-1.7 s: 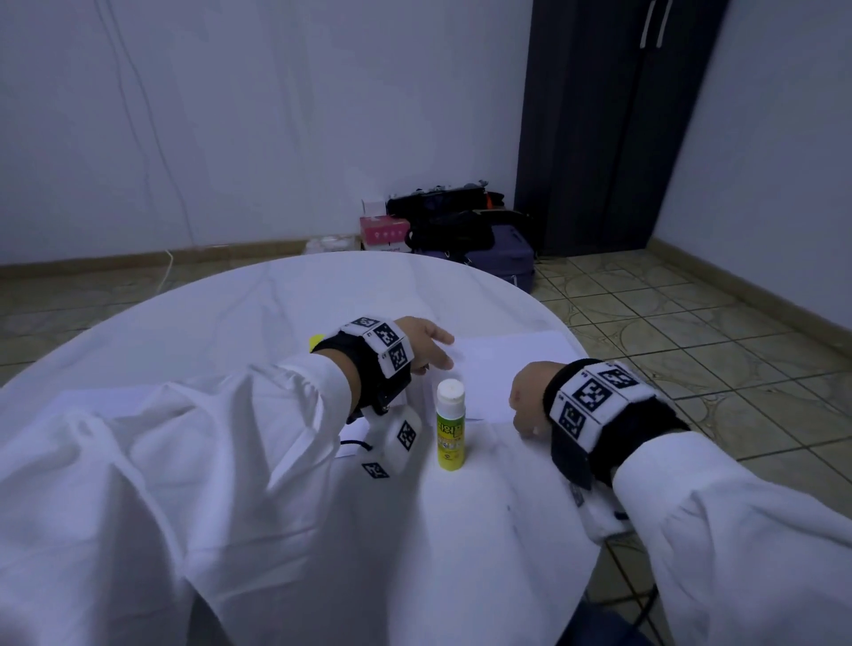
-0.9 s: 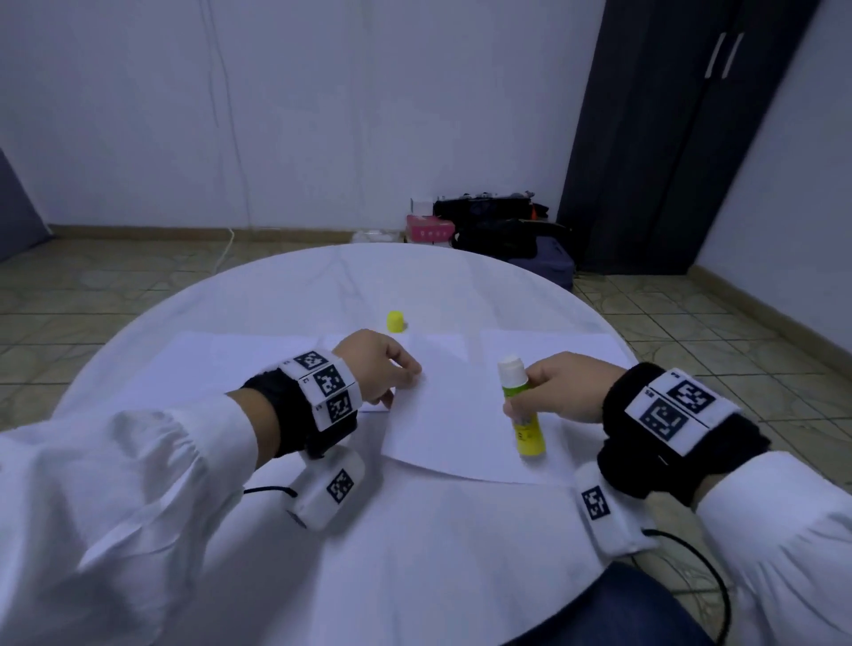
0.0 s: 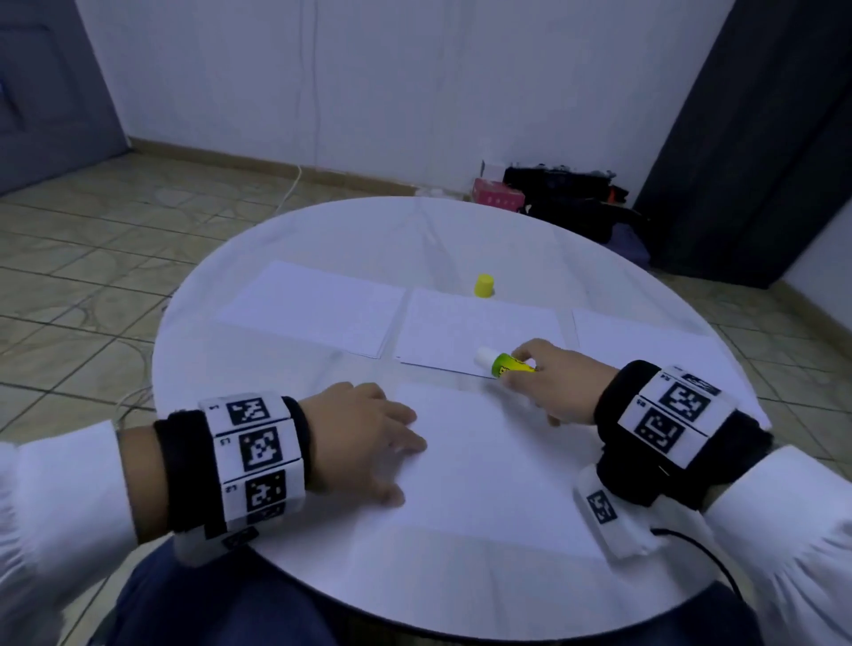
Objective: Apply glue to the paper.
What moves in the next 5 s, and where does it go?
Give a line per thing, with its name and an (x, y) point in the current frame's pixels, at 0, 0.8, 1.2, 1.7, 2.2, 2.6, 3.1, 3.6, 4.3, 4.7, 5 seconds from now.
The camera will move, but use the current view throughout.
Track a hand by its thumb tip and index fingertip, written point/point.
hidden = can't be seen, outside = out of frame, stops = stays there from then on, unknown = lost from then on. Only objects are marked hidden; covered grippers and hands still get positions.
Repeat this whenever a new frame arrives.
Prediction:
yellow glue stick: (509, 365) (428, 351) (494, 366) (578, 380) (468, 386) (420, 400) (422, 457) (540, 475) (597, 386) (596, 407) (593, 403)
left hand: (412, 493)/(434, 442) (424, 496)/(443, 435) (421, 500)/(429, 420) (425, 514)/(421, 407) (400, 513)/(423, 392) (398, 515)/(418, 389) (400, 525)/(421, 403) (409, 529)/(409, 387) (420, 531)/(416, 389) unknown
right hand: (496, 369)/(512, 373) (413, 341)/(444, 344) (481, 351)/(512, 359) (566, 367)/(594, 374) (452, 374)/(484, 377) (397, 390)/(426, 391) (399, 454)/(427, 457) (526, 477)/(539, 471) (589, 374)/(620, 381) (586, 397)/(615, 403) (583, 395)/(609, 399)

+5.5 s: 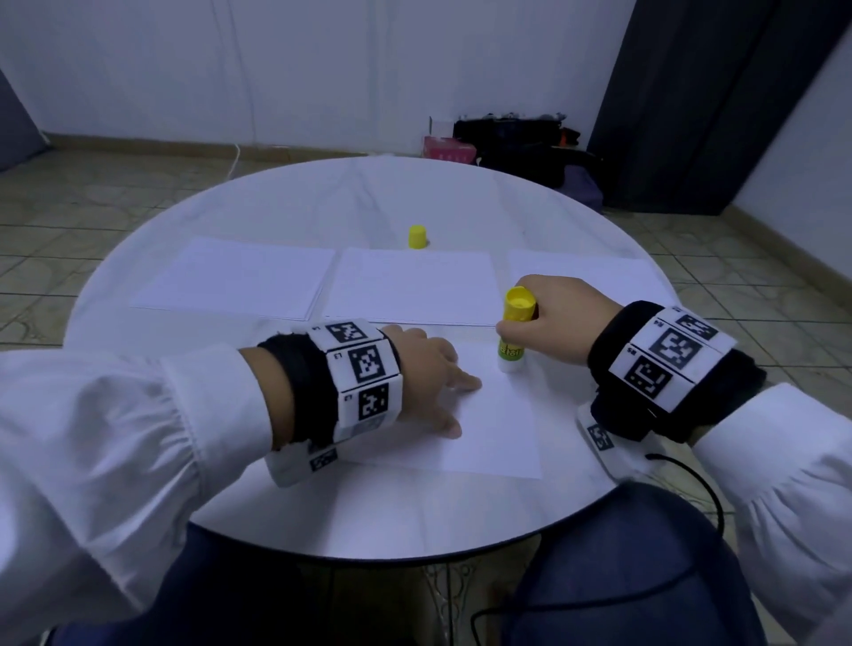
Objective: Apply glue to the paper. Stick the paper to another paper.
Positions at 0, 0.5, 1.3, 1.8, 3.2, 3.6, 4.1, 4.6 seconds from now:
yellow glue stick: (515, 328) (524, 389) (563, 298) (561, 309) hidden (562, 304) stops
white paper sheet: (237, 277) (237, 277) (237, 277) (237, 277) (233, 272) (231, 242) (373, 298) (425, 377)
left hand: (471, 426)/(485, 375) (468, 426)/(485, 374) (466, 418)/(476, 373) (474, 411)/(475, 368) (220, 296)/(217, 306) (213, 299)/(217, 297) (296, 327)/(303, 310) (331, 415)/(339, 405)
right hand: (501, 322)/(520, 320) (507, 385)/(518, 378) (550, 321)/(553, 290) (543, 350)/(582, 323) (267, 303)/(313, 278) (268, 259)/(289, 260) (456, 317)/(461, 315) (512, 410)/(521, 395)

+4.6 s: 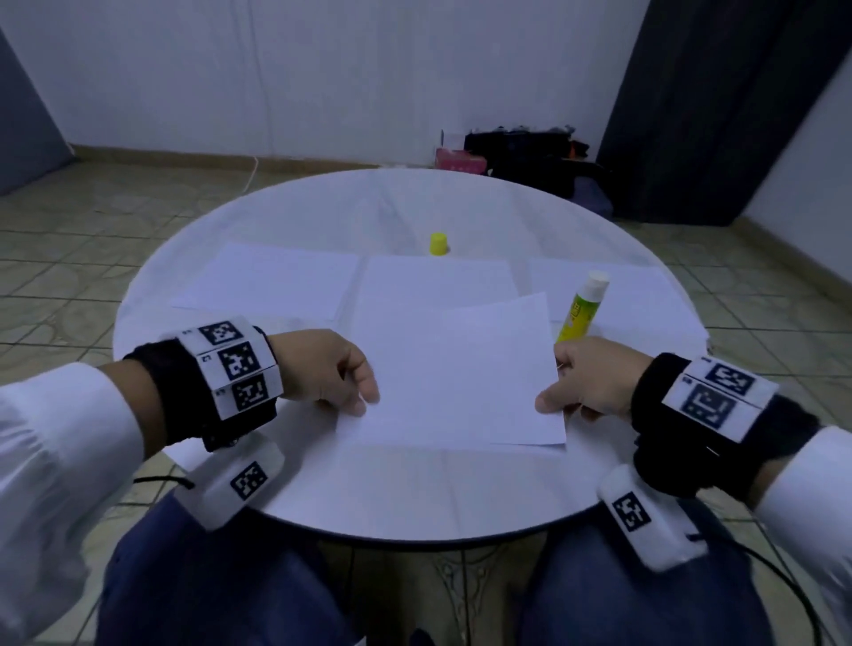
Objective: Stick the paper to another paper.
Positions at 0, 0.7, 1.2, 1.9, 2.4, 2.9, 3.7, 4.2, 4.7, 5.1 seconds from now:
white paper sheet: (455, 373) (447, 380) (428, 382) (435, 380) (446, 380) (450, 380) (455, 390) (451, 369) stops
left hand: (364, 410)/(372, 399) (369, 414)/(376, 399) (365, 415)/(375, 398) (365, 419)/(376, 402) (361, 422)/(374, 405) (363, 422)/(376, 405) (361, 426)/(361, 381) (559, 452)/(520, 356) (385, 450)/(399, 330) (358, 452)/(380, 331)
right hand: (537, 406)/(545, 392) (524, 430)/(526, 404) (524, 450)/(520, 409) (529, 431)/(530, 407) (536, 429)/(553, 402) (538, 431)/(550, 401) (544, 437)/(530, 356) (542, 436)/(540, 384) (544, 440)/(551, 391) (510, 423)/(484, 366)

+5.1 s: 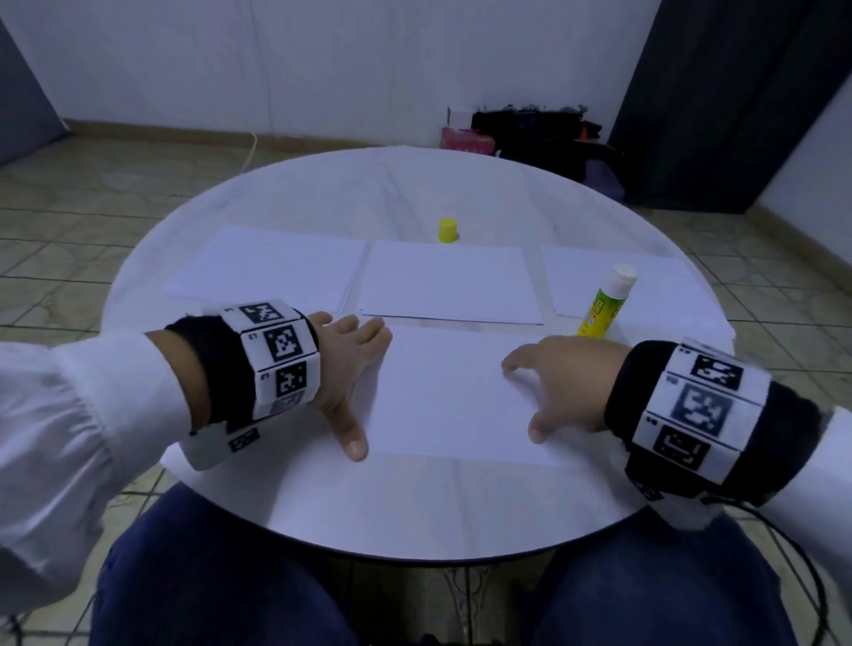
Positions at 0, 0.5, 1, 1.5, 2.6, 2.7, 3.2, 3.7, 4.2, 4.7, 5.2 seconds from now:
white paper sheet: (459, 394) (459, 394) (459, 394) (459, 394) (459, 394) (459, 394) (459, 394) (459, 394) (459, 394) (452, 392) (438, 349)
left hand: (362, 456)/(386, 325) (370, 454)/(387, 322) (363, 455)/(386, 325) (362, 455)/(384, 325) (389, 454)/(403, 320) (379, 454)/(392, 320) (379, 454)/(386, 321) (378, 452)/(383, 323) (414, 438)/(393, 311) (400, 382)/(374, 297) (334, 374)/(371, 343)
right hand: (526, 429)/(497, 365) (359, 465)/(351, 403) (504, 463)/(460, 342) (577, 464)/(523, 337) (579, 465)/(517, 336) (580, 464)/(518, 335) (404, 465)/(354, 410) (551, 457)/(479, 343) (581, 462)/(509, 336) (582, 462)/(510, 335) (517, 419)/(529, 371)

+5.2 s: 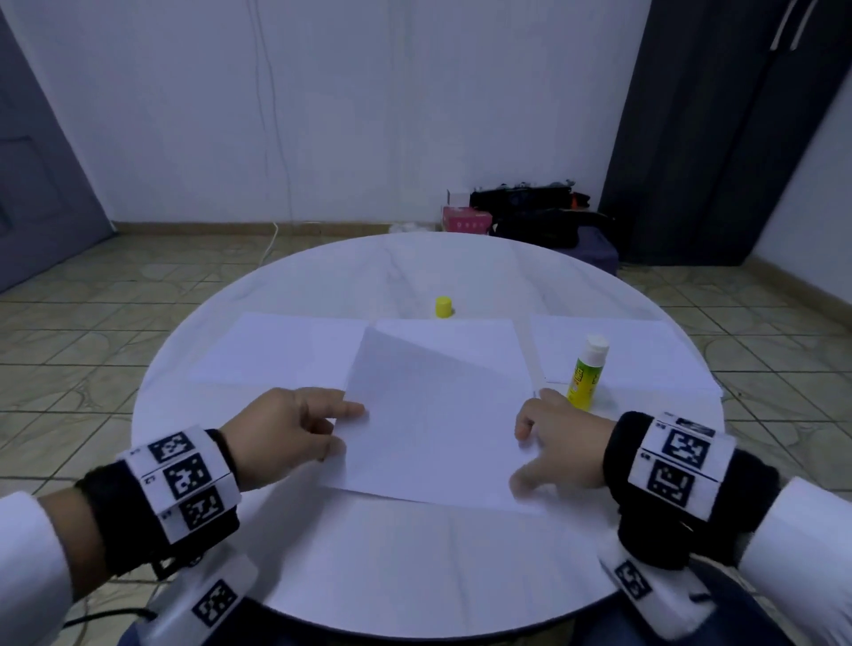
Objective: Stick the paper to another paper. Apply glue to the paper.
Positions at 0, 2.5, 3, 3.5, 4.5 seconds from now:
yellow glue stick: (587, 373) (587, 373) (587, 373) (587, 373) (500, 410)
white paper sheet: (437, 420) hidden hidden hidden (435, 352)
white paper sheet: (618, 353) (618, 353) (618, 353) (622, 342) (448, 464)
right hand: (509, 488)/(519, 439) (636, 401)/(627, 390) unknown

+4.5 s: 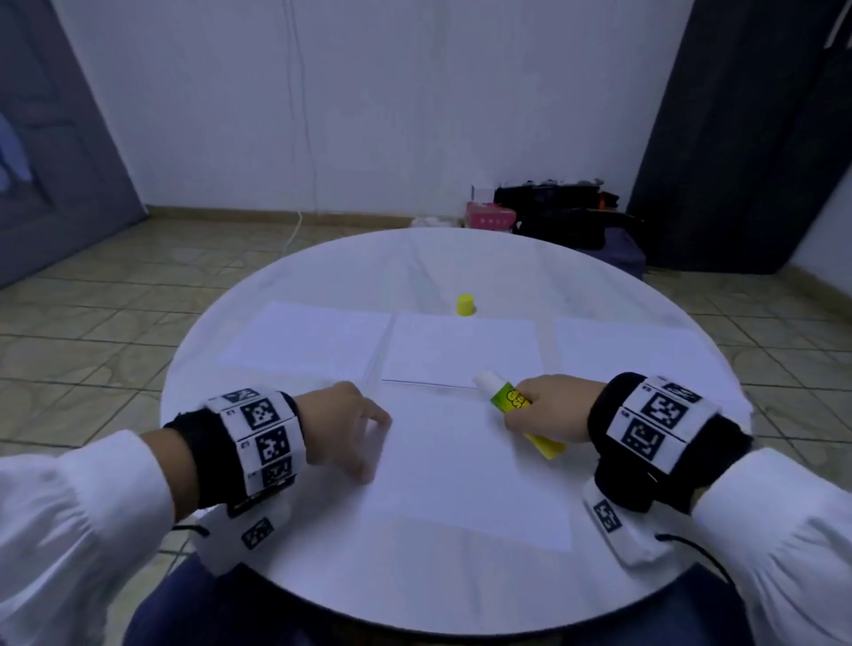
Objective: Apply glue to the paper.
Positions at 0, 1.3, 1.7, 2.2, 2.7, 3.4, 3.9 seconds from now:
yellow glue stick: (519, 413) (469, 372) (550, 378) (388, 383) (370, 446) (545, 473) (549, 381)
left hand: (372, 474)/(388, 421) (390, 486)/(392, 437) (387, 489)/(391, 414) (371, 507)/(387, 381) (373, 527)/(391, 425) (368, 522)/(388, 404) (358, 505)/(419, 422)
right hand: (505, 419)/(528, 420) (457, 365)/(477, 368) (542, 372)/(560, 376) (367, 376)/(396, 379) (354, 444)/(375, 444) (530, 479)/(535, 465) (536, 371)/(562, 378)

